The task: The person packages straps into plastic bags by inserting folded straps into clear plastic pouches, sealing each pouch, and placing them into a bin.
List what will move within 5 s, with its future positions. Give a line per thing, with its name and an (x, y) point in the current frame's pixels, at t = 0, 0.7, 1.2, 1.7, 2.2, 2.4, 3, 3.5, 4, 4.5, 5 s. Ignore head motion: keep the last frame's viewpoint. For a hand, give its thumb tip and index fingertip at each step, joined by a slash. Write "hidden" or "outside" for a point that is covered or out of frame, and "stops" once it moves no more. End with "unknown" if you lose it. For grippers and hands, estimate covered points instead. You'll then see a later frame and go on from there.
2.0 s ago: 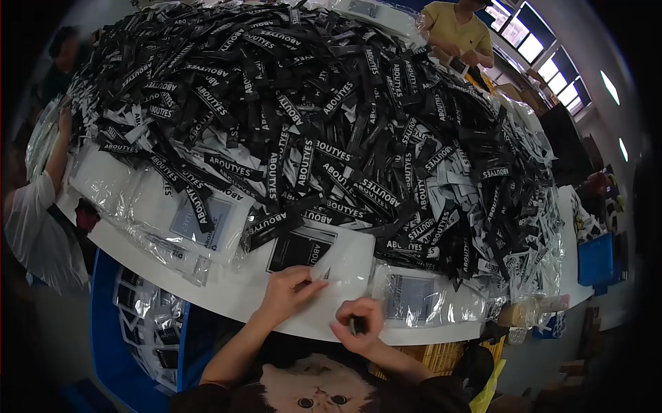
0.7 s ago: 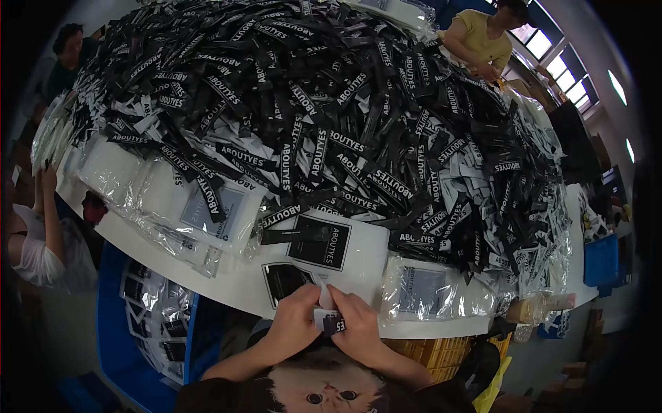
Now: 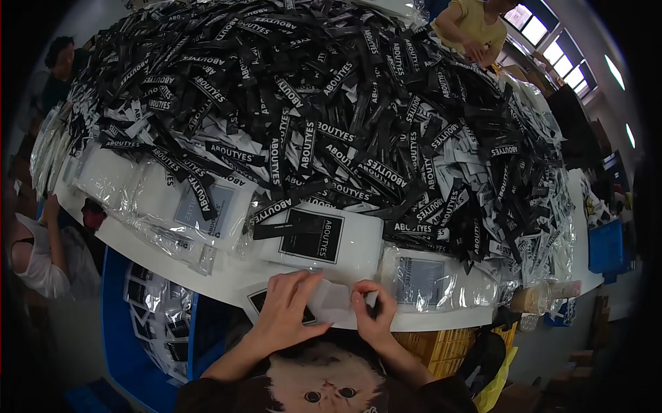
clear pouch with black label: (308, 301) (304, 306) (307, 309) (314, 313) (311, 314) (312, 314) (315, 327) (318, 328) (312, 317) (175, 320) hidden
black ABOUTYES strap: (373, 307) (391, 302) (392, 307) (364, 304) (344, 305) hidden hidden hidden hidden hidden hidden
white ABOUTYES strap: (370, 299) (371, 289) (365, 291) (350, 302) (353, 289) hidden hidden hidden hidden hidden hidden
black ABOUTYES strap: (288, 229) (288, 229) (288, 229) (288, 229) (288, 229) (288, 229) (288, 229) (288, 229) (288, 229) (277, 247) (333, 238)
left hand: (325, 322)/(320, 274) (333, 331)/(320, 273) (345, 332)/(332, 275) (322, 310)/(309, 267) (311, 308)/(309, 292) (315, 308)/(310, 297) (318, 314)/(309, 312) (320, 316)/(315, 314) (313, 310)/(315, 306) (161, 328)/(169, 311) (308, 291)/(309, 281)
right hand: (356, 295)/(356, 288) (362, 291)/(347, 285) (349, 294)/(337, 267) (356, 291)/(337, 279) (383, 282)/(402, 237) (355, 296)/(342, 279) (340, 318)/(338, 323) (338, 328)/(326, 317) (323, 318)/(321, 313) (283, 252)/(267, 236) (464, 165)/(465, 142)

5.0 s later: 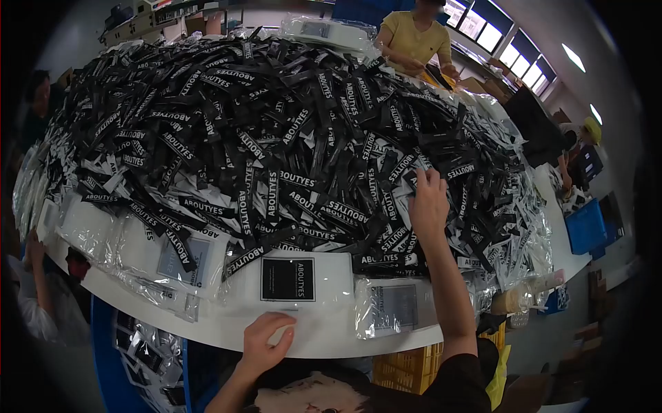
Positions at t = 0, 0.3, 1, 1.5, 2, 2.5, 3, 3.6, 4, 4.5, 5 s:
clear pouch with black label: (304, 279) (303, 278) (300, 280) (301, 307) (293, 332) (271, 351) (264, 359) (297, 345) (283, 337) (297, 349) (313, 361)
black ABOUTYES strap: (304, 279) (341, 268) (432, 235) (347, 350) (325, 345) (325, 344) (325, 343) (364, 312) (342, 315) (330, 335) hidden
white ABOUTYES strap: hidden (419, 163) (415, 247) (341, 351) (319, 346) (315, 346) (310, 345) (351, 308) (330, 307) (326, 330) hidden
left hand: (289, 328)/(288, 319) (313, 312)/(307, 285) (298, 302)/(296, 289) (289, 333)/(294, 316) (303, 345)/(300, 332) (297, 366)/(293, 357) (308, 400)/(308, 381) (341, 351)/(315, 317) (279, 323)/(271, 303) (292, 329)/(295, 323) (312, 349)/(314, 342)
right hand: (421, 193)/(420, 171) (422, 180)/(420, 176) (456, 206)/(443, 229) (326, 342)/(330, 345) (305, 349)/(309, 344) (309, 366)/(293, 340) (301, 361)/(292, 352) (351, 308)/(335, 310) (308, 317)/(300, 307) (355, 311)/(355, 295) (346, 358)/(337, 358)

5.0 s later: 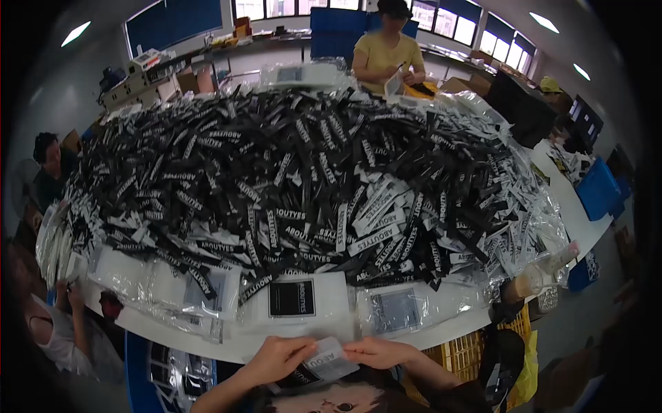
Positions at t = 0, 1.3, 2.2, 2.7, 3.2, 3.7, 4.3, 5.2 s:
clear pouch with black label: (319, 364) (259, 364) hidden hidden hidden hidden hidden hidden
clear pouch with black label: (305, 297) (305, 297) (305, 297) (307, 303) (272, 283) (302, 340) (294, 333) (299, 338)
black ABOUTYES strap: hidden hidden (286, 263) (345, 267) (355, 354) (350, 331) (325, 344) (362, 334)
white ABOUTYES strap: (373, 240) (373, 240) (373, 240) (365, 244) (350, 346) (342, 331) (323, 351) (355, 326)
left hand: (312, 350)/(315, 345) (217, 339)/(232, 353) (312, 328)/(302, 307) (305, 325)/(299, 299) (271, 302)/(274, 290) (310, 357)/(317, 332) (306, 349)/(305, 337) (318, 355)/(296, 315)
right hand: (344, 357)/(339, 360) (320, 315)/(316, 314) (308, 260)/(303, 251) (368, 254)/(357, 242) (333, 343)/(335, 342) (339, 333)/(341, 341) (313, 353)/(312, 329) (342, 325)/(335, 314)

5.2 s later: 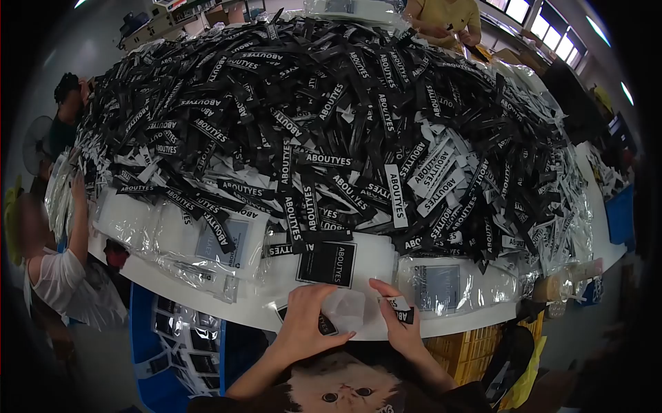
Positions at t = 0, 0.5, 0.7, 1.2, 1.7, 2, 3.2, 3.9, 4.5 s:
clear pouch with black label: (331, 312) (332, 319) (332, 329) (343, 337) (337, 320) (305, 320) hidden hidden hidden
clear pouch with black label: (343, 262) (343, 262) (343, 262) (343, 262) (343, 262) (343, 262) (342, 259) (368, 289) (330, 303)
black ABOUTYES strap: (404, 315) (390, 315) (380, 313) hidden hidden hidden hidden hidden hidden
white ABOUTYES strap: (397, 304) (376, 308) (368, 305) hidden hidden hidden hidden hidden hidden
black ABOUTYES strap: hidden hidden hidden hidden hidden hidden (441, 230) (408, 276) (378, 311)
white ABOUTYES strap: (396, 195) (396, 195) (396, 195) (396, 195) (396, 195) (396, 195) (439, 212) (400, 269) (366, 309)
left hand: (350, 334)/(333, 285) (365, 342)/(353, 290) (332, 309)/(332, 304) (345, 329)/(345, 322) (338, 309)/(339, 306) (280, 298)/(294, 305) (346, 296)/(339, 252) (348, 312)/(360, 295) (333, 321)/(335, 313)
right hand: (383, 300)/(377, 286) (371, 306)/(360, 288) (376, 306)/(376, 280) (352, 333)/(348, 329) (345, 313)/(340, 307) (326, 296)/(327, 297) (425, 226)/(428, 221) (376, 315)/(374, 315) (345, 326)/(345, 309)

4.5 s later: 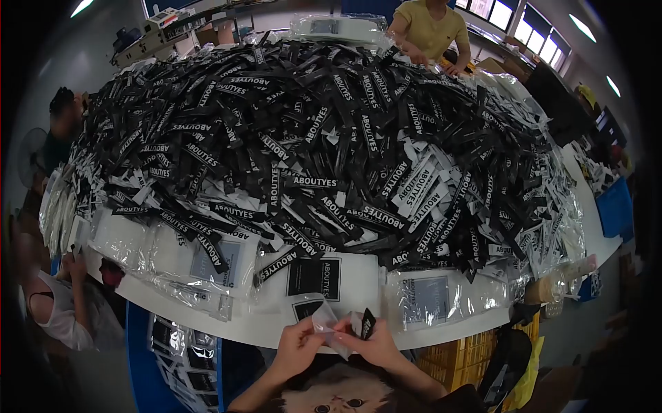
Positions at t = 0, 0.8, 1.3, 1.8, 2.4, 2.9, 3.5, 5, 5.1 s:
clear pouch with black label: (322, 318) (323, 332) (325, 332) (322, 345) (329, 340) (267, 358) (165, 366) hidden hidden
clear pouch with black label: (330, 279) (330, 279) (330, 279) (330, 279) (330, 279) (330, 279) (330, 279) (322, 328) (318, 318)
black ABOUTYES strap: (368, 324) (389, 327) (390, 328) (349, 332) hidden hidden hidden hidden hidden
white ABOUTYES strap: (356, 322) (377, 330) (395, 314) (344, 325) hidden hidden hidden hidden hidden
black ABOUTYES strap: (278, 265) (278, 265) (278, 265) (278, 265) (278, 265) (271, 270) hidden (351, 332) (359, 326)
white ABOUTYES strap: hidden hidden hidden hidden hidden hidden (413, 180) (343, 335) (350, 322)
left hand: (325, 335)/(327, 328) (361, 359)/(349, 310) (357, 359)/(339, 303) (320, 327)/(319, 322) (324, 324)/(323, 327) (256, 334)/(252, 347) (221, 335)/(205, 327) (328, 338)/(324, 328) (322, 333)/(321, 327)
right hand: (337, 339)/(337, 323) (355, 334)/(353, 327) (395, 311)/(385, 306) (364, 322)/(361, 313) (342, 337)/(339, 331) (286, 273)/(275, 265) (419, 208)/(406, 194) (328, 344)/(328, 334) (332, 337)/(331, 317)

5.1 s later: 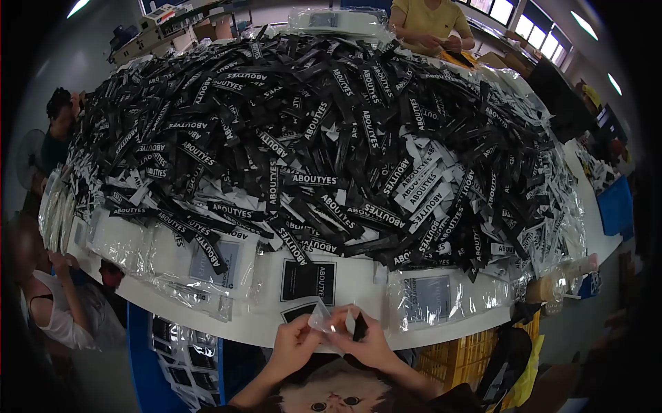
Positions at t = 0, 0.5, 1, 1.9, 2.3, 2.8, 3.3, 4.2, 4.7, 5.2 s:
clear pouch with black label: (319, 320) (319, 313) (321, 331) (321, 351) (321, 339) (275, 353) hidden hidden hidden hidden
clear pouch with black label: (326, 280) (326, 280) (326, 280) (326, 280) (326, 280) (326, 280) (326, 280) (310, 291) (306, 313) (300, 325)
black ABOUTYES strap: (360, 327) (370, 322) (412, 319) hidden hidden hidden hidden hidden hidden hidden
white ABOUTYES strap: (351, 323) (360, 319) (409, 309) hidden hidden hidden hidden hidden hidden hidden
black ABOUTYES strap: hidden hidden hidden hidden hidden (288, 212) (316, 256) (373, 337) (345, 338) (341, 343)
white ABOUTYES strap: hidden hidden hidden hidden hidden hidden (418, 183) (366, 331) (336, 338) (327, 333)
left hand: (323, 334)/(322, 328) (327, 332)/(322, 315) (361, 351)/(346, 299) (326, 332)/(325, 328) (321, 331)/(322, 330) (233, 323)/(241, 334) (203, 336)/(196, 327) (304, 309)/(305, 292) (326, 337)/(324, 321) (334, 323)/(333, 316)
right hand: (332, 338)/(332, 318) (348, 330)/(349, 315) (408, 307)/(397, 301) (350, 334)/(342, 329) (335, 337)/(331, 330) (292, 239)/(288, 220) (428, 213)/(417, 197) (353, 329)/(356, 337) (326, 342)/(331, 334) (322, 330)/(325, 320)

